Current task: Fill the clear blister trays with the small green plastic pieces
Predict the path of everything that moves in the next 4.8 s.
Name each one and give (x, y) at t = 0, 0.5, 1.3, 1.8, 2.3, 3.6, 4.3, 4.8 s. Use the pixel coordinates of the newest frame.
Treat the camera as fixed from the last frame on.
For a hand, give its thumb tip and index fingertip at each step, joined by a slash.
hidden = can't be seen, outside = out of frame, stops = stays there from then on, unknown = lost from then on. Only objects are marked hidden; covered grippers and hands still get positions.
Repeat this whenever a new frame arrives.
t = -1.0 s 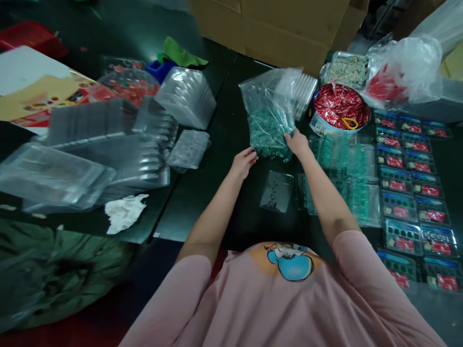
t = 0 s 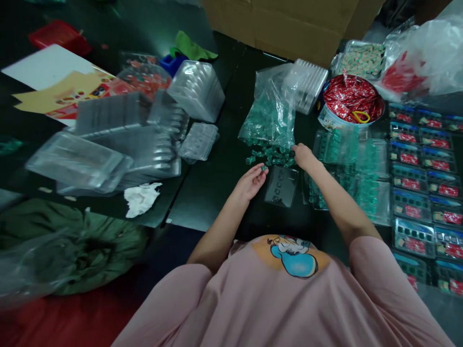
small green plastic piece: (265, 169) (276, 170) (284, 171) (285, 172) (288, 168) (287, 172) (287, 179) (290, 177)
left hand: (262, 170)/(262, 165) (276, 169)/(273, 170) (285, 175)/(286, 169) (285, 176)/(287, 173) (287, 169)/(287, 166) (288, 178)/(286, 173) (287, 185)/(287, 181) (291, 185)/(287, 179)
right hand: (299, 156)/(293, 151) (277, 171)/(273, 170) (302, 167)/(298, 165) (297, 174)/(293, 170) (290, 172)/(288, 168) (287, 176)/(287, 175) (288, 182)/(288, 183) (292, 182)/(292, 183)

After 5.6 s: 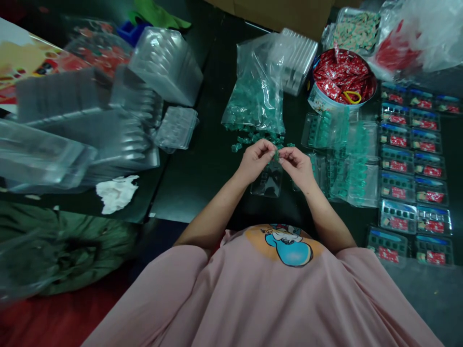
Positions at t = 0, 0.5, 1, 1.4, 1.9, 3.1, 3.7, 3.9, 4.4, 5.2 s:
small green plastic piece: (277, 153) (276, 158) (271, 157) (272, 158) (271, 156) (270, 157) (273, 158) (273, 160) (272, 163) (268, 166)
left hand: (277, 153)/(273, 154) (276, 161)/(269, 154) (273, 160)/(267, 154) (273, 162)/(266, 157) (270, 158)/(266, 153) (270, 158)/(266, 148) (268, 160)/(264, 151) (272, 161)/(268, 153) (268, 162)/(265, 152) (264, 168)/(268, 166)
right hand: (280, 160)/(278, 155) (279, 161)/(279, 158) (278, 164)/(276, 164) (273, 163)/(273, 162) (275, 159)/(273, 161) (272, 163)/(277, 160) (277, 158)/(286, 154) (277, 159)/(285, 154) (274, 162)/(282, 157) (270, 169)/(272, 166)

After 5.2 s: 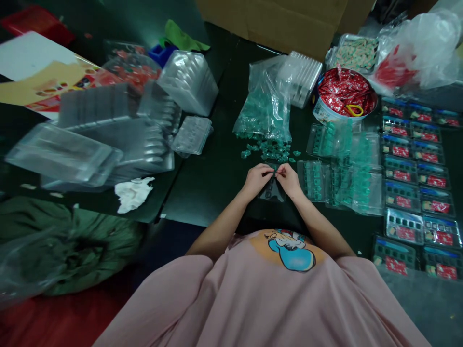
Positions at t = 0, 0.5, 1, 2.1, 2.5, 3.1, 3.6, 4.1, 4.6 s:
small green plastic piece: hidden hidden hidden hidden hidden (294, 156) (288, 154) (280, 166) (278, 171)
left hand: (271, 174)/(275, 172) (271, 174)/(277, 170) (268, 176)/(275, 171) (272, 176)/(276, 174) (271, 177)/(276, 174) (273, 177)/(275, 174) (277, 164)/(278, 159) (279, 168)/(277, 167) (276, 171)/(277, 170)
right hand: (277, 175)/(278, 172) (281, 176)/(275, 172) (278, 178)/(273, 173) (279, 174)/(277, 176) (277, 177)/(275, 173) (295, 158)/(291, 155) (289, 156)/(287, 153) (282, 164)/(278, 164) (277, 172)/(278, 170)

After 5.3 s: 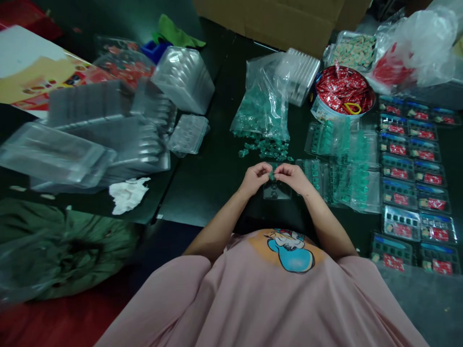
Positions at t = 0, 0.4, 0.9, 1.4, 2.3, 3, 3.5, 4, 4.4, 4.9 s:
small green plastic piece: hidden hidden hidden hidden (291, 159) (278, 167) (275, 171) (275, 172) (276, 177) (275, 180)
left hand: (272, 175)/(270, 174) (271, 172)/(269, 172) (273, 169)/(270, 166) (276, 180)/(276, 176) (275, 181)/(280, 179) (277, 169)/(273, 167) (275, 176)/(272, 172) (276, 177)/(271, 173) (276, 180)/(276, 172) (276, 181)/(273, 178)
right hand: (274, 177)/(275, 176) (277, 173)/(278, 174) (280, 170)/(283, 169) (281, 179)/(278, 179) (294, 163)/(290, 161) (280, 170)/(275, 166) (277, 173)/(275, 172) (277, 172)/(277, 173) (277, 176)/(278, 179) (277, 178)/(278, 180)

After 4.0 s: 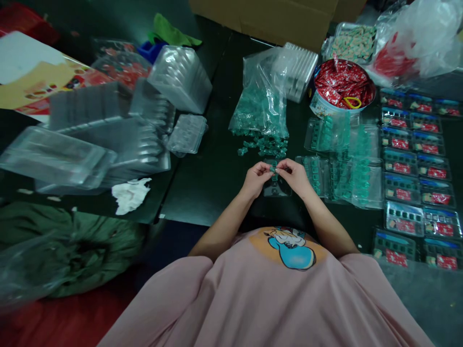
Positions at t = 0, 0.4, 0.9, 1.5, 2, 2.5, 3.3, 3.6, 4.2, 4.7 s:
small green plastic piece: (274, 170) (275, 175) (274, 177) (274, 171) (275, 178) (275, 183) (275, 184) hidden hidden hidden
small green plastic piece: hidden hidden hidden hidden hidden hidden hidden (289, 144) (288, 141) (279, 164)
left hand: (274, 174)/(270, 171) (275, 177)/(274, 170) (274, 178)/(272, 176) (272, 172)/(266, 170) (271, 179)/(270, 177) (269, 186)/(274, 184) (271, 187)/(278, 184) (277, 186)/(278, 183) (277, 176)/(276, 173) (277, 166)/(275, 164)
right hand: (276, 169)/(276, 170) (276, 173)/(277, 176) (275, 176)/(277, 178) (278, 169)/(279, 172) (278, 177)/(281, 177) (279, 181)/(277, 182) (280, 187)/(276, 185) (291, 148)/(288, 143) (289, 143)/(287, 141) (279, 162)/(276, 161)

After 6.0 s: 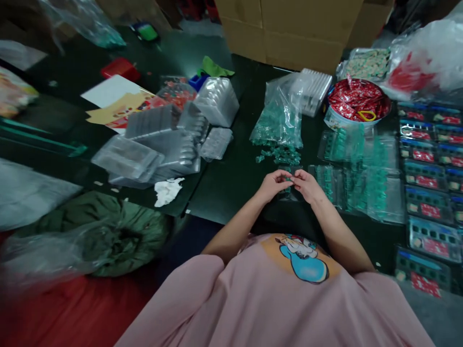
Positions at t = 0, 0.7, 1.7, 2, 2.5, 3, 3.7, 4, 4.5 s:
clear blister tray: (289, 187) (289, 187) (289, 187) (291, 180) (291, 180) (292, 179) (285, 180) (285, 178) (328, 172)
small green plastic piece: (291, 179) (286, 185) (291, 188) (291, 192) (292, 193) hidden hidden hidden hidden
left hand: (292, 184)/(290, 177) (287, 183)/(283, 179) (288, 191)/(289, 186) (289, 195)/(290, 192) (292, 199)/(293, 195) (292, 198)/(292, 198) (281, 190)/(276, 177) (280, 187)/(276, 175) (317, 186)/(311, 169)
right hand: (290, 178)/(296, 177) (287, 186)/(291, 183) (291, 190)/(297, 187) (295, 194)/(294, 192) (296, 192)/(291, 192) (291, 194)/(289, 198) (302, 178)/(296, 175) (299, 180)/(295, 175) (340, 175)/(339, 161)

